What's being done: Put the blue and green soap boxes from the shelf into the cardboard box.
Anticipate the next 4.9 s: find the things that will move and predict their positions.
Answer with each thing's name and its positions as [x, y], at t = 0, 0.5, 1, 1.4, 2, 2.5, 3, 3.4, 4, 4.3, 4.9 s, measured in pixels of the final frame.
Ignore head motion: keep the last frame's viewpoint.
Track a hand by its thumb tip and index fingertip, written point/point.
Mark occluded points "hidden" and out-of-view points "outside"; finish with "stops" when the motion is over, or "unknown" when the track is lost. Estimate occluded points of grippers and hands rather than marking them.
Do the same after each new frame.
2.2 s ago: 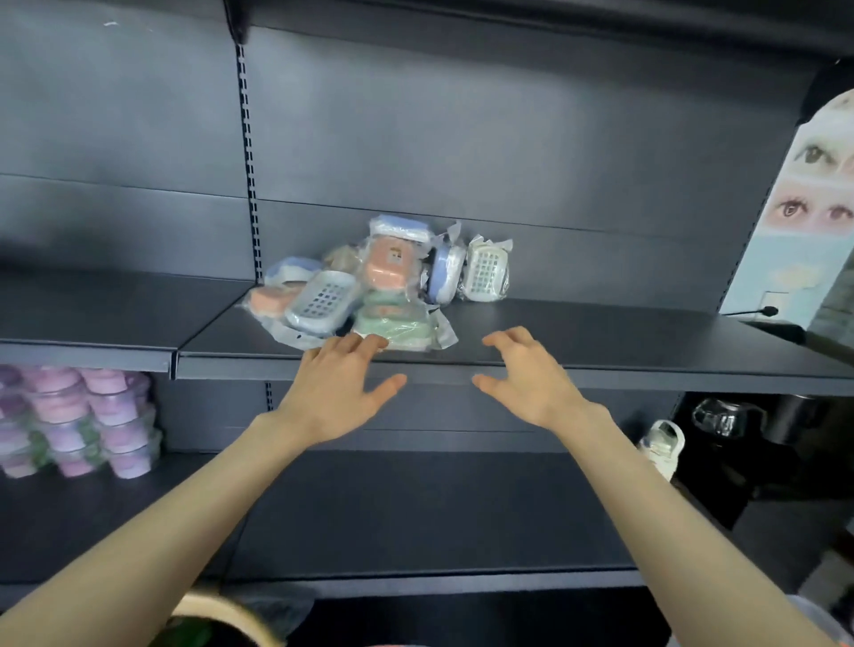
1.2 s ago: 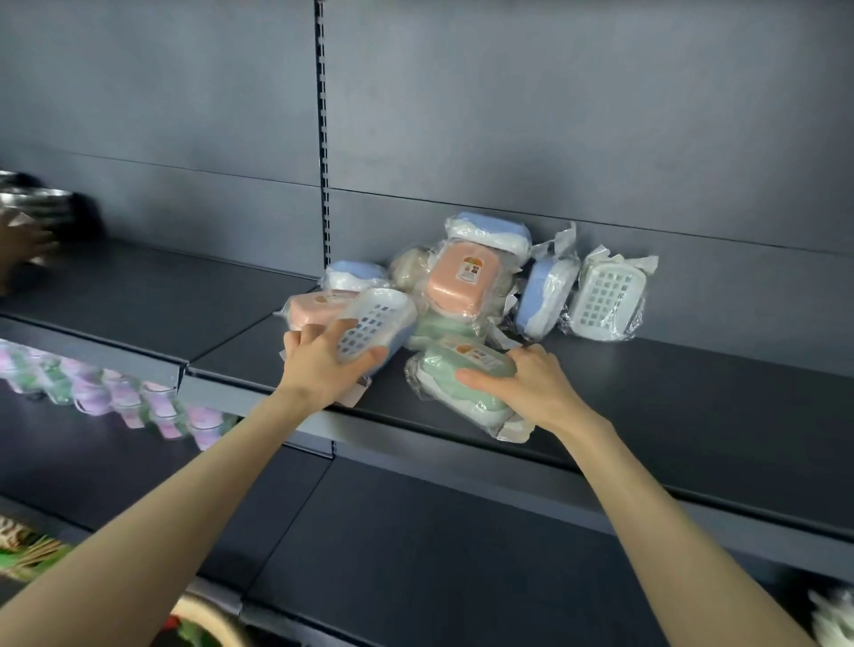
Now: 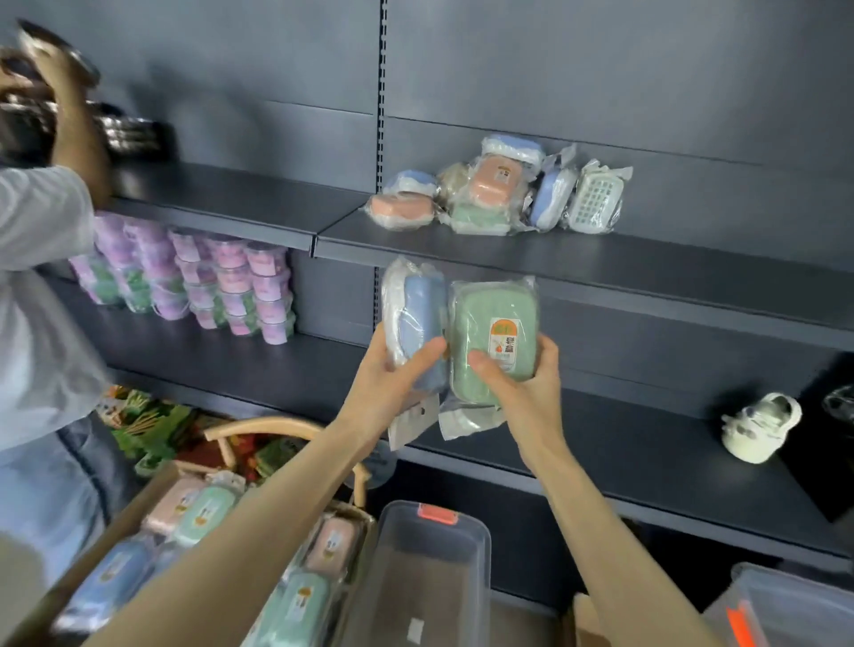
blue soap box: [416, 327] [135, 413] [13, 467] [130, 491] [161, 579] [159, 581] [150, 586] [150, 586] hidden hidden hidden
green soap box: [494, 341] [273, 410] [125, 471] [189, 496] [205, 580] [206, 583] [203, 592] [203, 592] hidden hidden hidden
left hand: [445, 340]/[427, 313] [150, 416]/[143, 381] [23, 463]/[37, 428] [134, 486]/[134, 475] [159, 570]/[157, 565] [152, 572]/[154, 566] [182, 487]/[208, 464] [236, 435]/[267, 384] [468, 296]/[485, 232] [540, 250]/[546, 207] [577, 198]/[562, 172]
right hand: [466, 358]/[510, 329] [267, 412]/[312, 389] [130, 464]/[161, 452] [177, 483]/[220, 490] [196, 566]/[240, 564] [198, 574]/[246, 558] [227, 508]/[258, 489] [312, 463]/[351, 417] [567, 317]/[601, 257] [615, 265]/[635, 222] [615, 201]/[624, 174]

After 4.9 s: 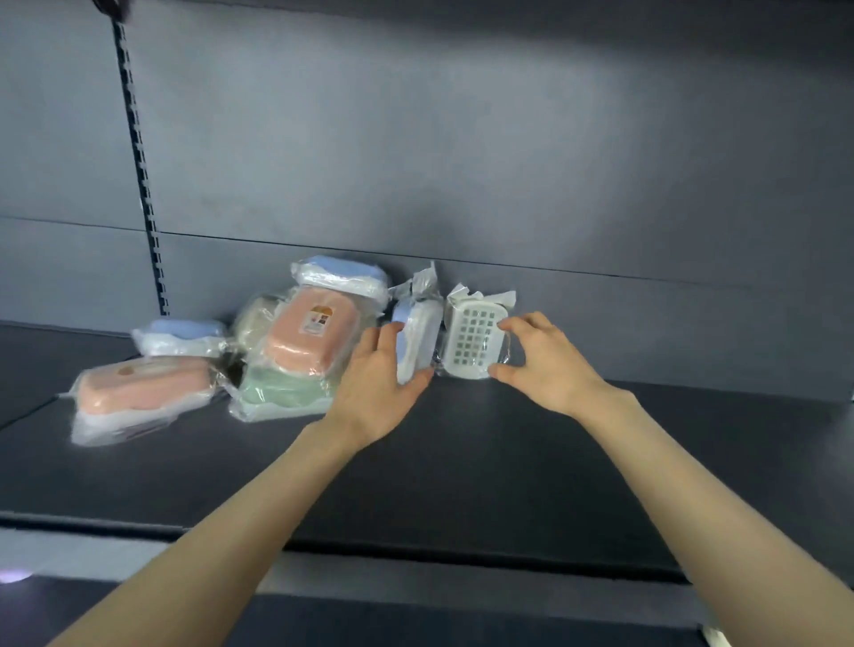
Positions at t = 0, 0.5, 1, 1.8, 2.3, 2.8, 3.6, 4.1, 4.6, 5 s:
blue soap box: [416, 336] [424, 335] [447, 343] [461, 411] [459, 410] [407, 520] hidden hidden hidden outside
green soap box: [474, 337] [478, 340] [507, 356] [545, 419] [553, 403] [609, 512] hidden hidden hidden outside
left hand: [427, 366]/[402, 321] [435, 316]/[399, 301] [460, 346]/[439, 321] [473, 393]/[437, 369] [480, 411]/[412, 364] [438, 553]/[312, 426] unknown
right hand: [489, 362]/[498, 317] [472, 309]/[489, 285] [508, 341]/[522, 321] [553, 408]/[569, 392] [548, 422]/[560, 406] [600, 542]/[648, 482] unknown

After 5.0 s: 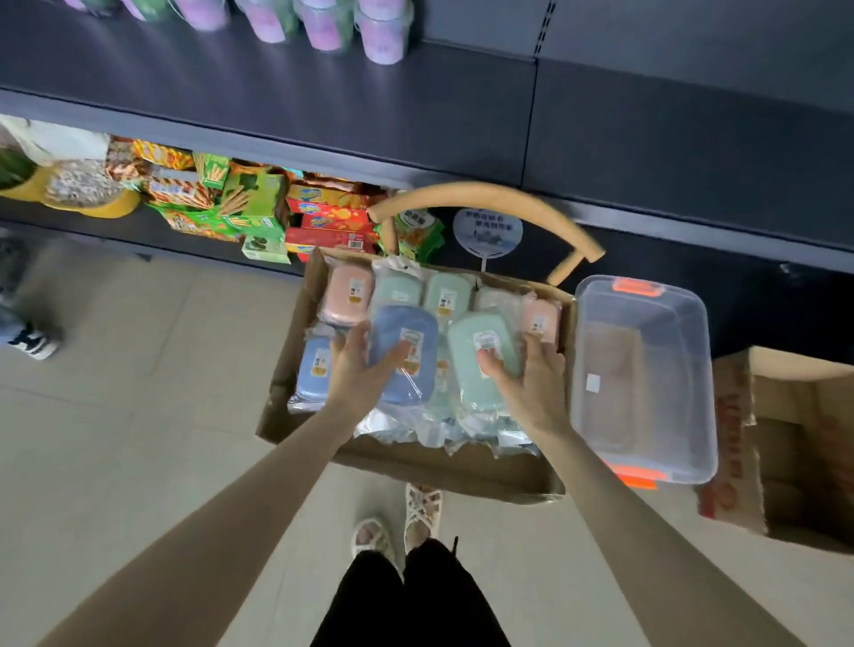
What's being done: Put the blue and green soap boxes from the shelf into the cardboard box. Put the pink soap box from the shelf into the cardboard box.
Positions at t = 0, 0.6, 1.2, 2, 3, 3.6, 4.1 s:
blue soap box: [403, 354] [429, 364] [384, 370] [327, 362] [330, 372] stops
green soap box: [483, 360] [487, 383] stops
left hand: [407, 342]/[380, 328] [431, 352]/[417, 353] [382, 358]/[362, 347] [315, 354]/[306, 345] [616, 214]/[630, 134] unknown
right hand: [478, 348]/[509, 333] [484, 373]/[519, 372] [478, 377]/[505, 376] [342, 353]/[354, 342] [787, 248]/[816, 166] unknown

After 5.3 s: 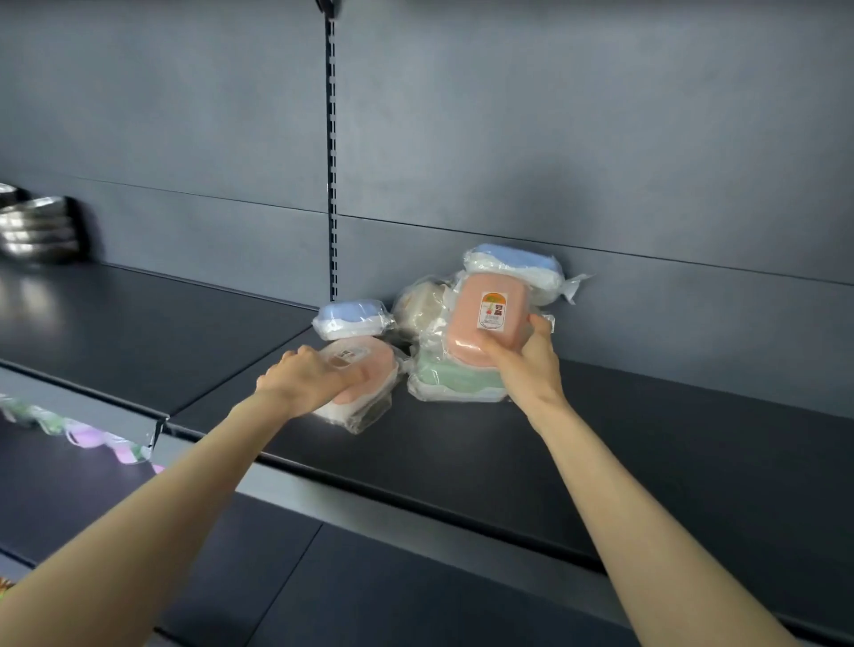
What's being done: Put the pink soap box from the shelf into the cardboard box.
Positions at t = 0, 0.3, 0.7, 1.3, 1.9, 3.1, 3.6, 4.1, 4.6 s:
pink soap box: [358, 371] [363, 391] [317, 414] hidden outside outside outside outside outside
pink soap box: [487, 319] [490, 351] [474, 419] hidden outside outside outside outside outside
left hand: [379, 365]/[314, 368] [387, 383]/[340, 371] [349, 424]/[319, 402] unknown
right hand: [472, 331]/[511, 312] [478, 371]/[527, 335] [459, 461]/[514, 383] outside outside outside outside outside outside

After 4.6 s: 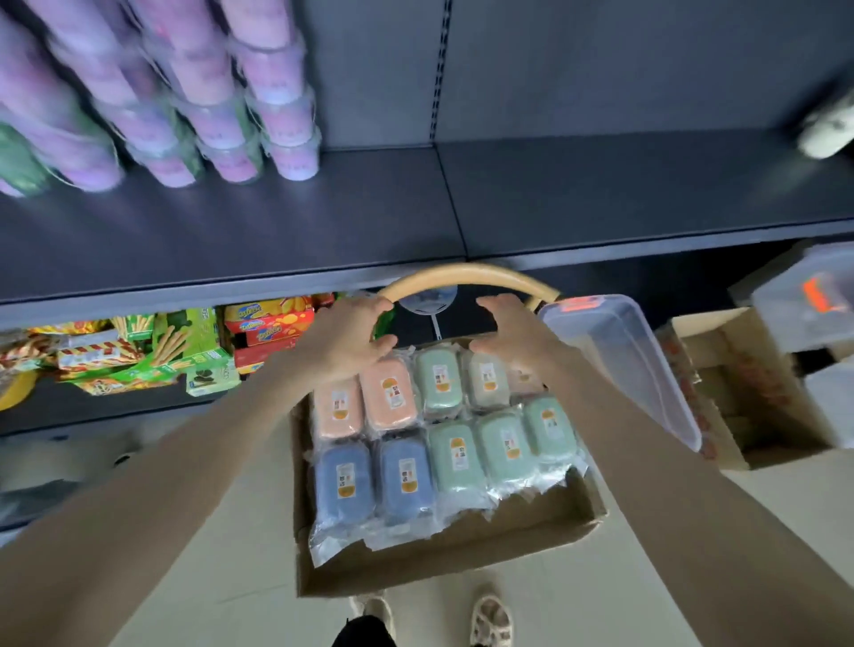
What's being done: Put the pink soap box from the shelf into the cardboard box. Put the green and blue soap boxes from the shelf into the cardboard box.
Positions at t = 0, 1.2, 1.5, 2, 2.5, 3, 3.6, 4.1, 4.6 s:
left hand: [394, 332]/[393, 306] outside outside outside outside outside outside outside outside
right hand: [471, 342]/[478, 297] outside outside outside outside outside outside outside outside

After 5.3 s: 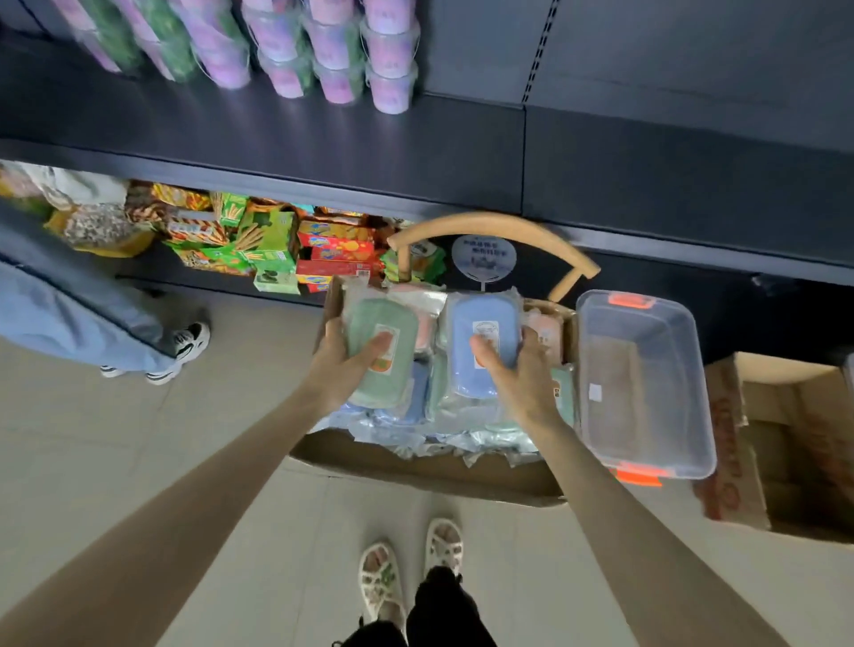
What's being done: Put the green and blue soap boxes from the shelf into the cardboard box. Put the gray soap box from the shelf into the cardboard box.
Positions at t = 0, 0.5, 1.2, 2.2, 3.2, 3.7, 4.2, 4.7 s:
green soap box: [380, 352] [403, 362] [404, 378] [442, 400] hidden hidden hidden hidden
blue soap box: [483, 345] [477, 348] [453, 369] [504, 394] hidden hidden hidden hidden
left hand: [389, 330]/[361, 321] [407, 355]/[388, 351] [407, 371]/[384, 364] [604, 266]/[605, 208] outside outside outside outside
right hand: [470, 334]/[499, 332] [468, 348]/[495, 357] [449, 369]/[481, 362] [708, 300]/[737, 254] outside outside outside outside

